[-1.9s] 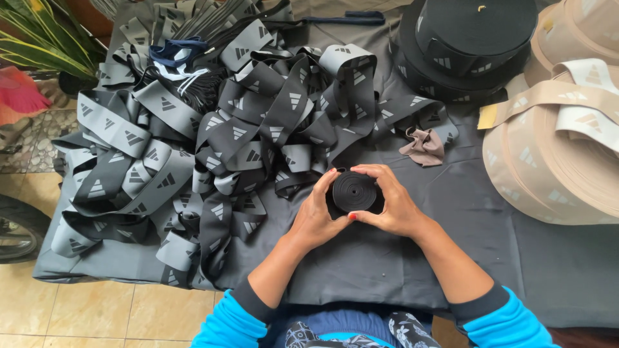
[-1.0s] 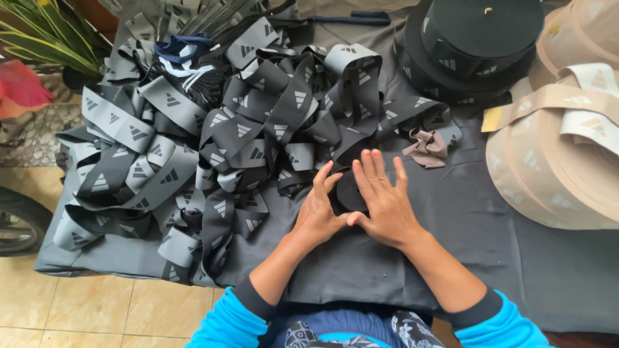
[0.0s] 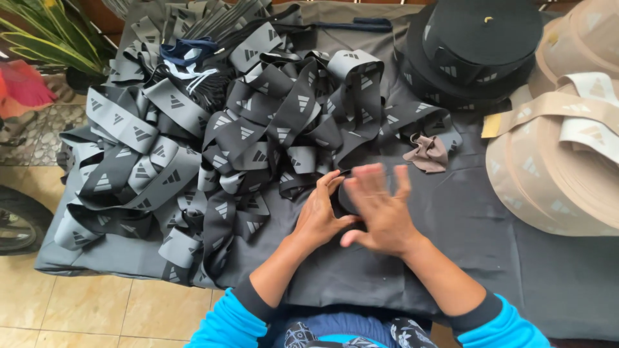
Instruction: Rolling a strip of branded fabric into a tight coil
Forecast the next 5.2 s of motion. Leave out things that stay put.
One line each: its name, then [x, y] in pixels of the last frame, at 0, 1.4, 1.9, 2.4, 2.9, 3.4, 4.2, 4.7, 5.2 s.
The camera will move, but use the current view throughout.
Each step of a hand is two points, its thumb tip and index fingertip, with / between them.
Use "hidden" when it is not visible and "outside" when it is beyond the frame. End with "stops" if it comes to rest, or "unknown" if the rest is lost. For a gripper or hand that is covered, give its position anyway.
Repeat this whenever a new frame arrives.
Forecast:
right hand: [341, 245]/[349, 181] [355, 213]/[365, 162] [348, 211]/[359, 166] [349, 213]/[366, 165] [352, 215]/[363, 170] [350, 214]/[362, 168] [347, 214]/[354, 173] [338, 222]/[340, 180] [343, 218]/[363, 166]

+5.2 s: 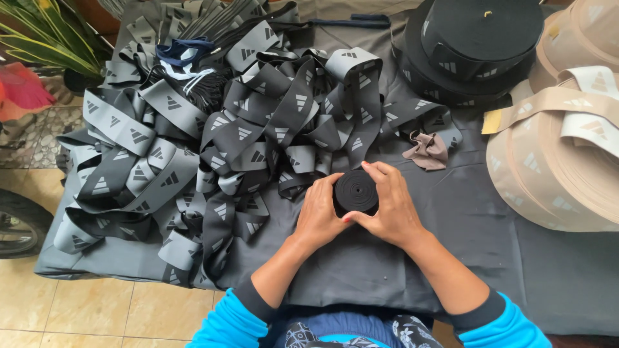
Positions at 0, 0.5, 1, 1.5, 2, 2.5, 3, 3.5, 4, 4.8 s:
right hand: [343, 217]/[364, 164] [347, 214]/[358, 167] [349, 215]/[356, 170] [348, 214]/[357, 169] [347, 215]/[358, 169] [345, 220]/[357, 170] stops

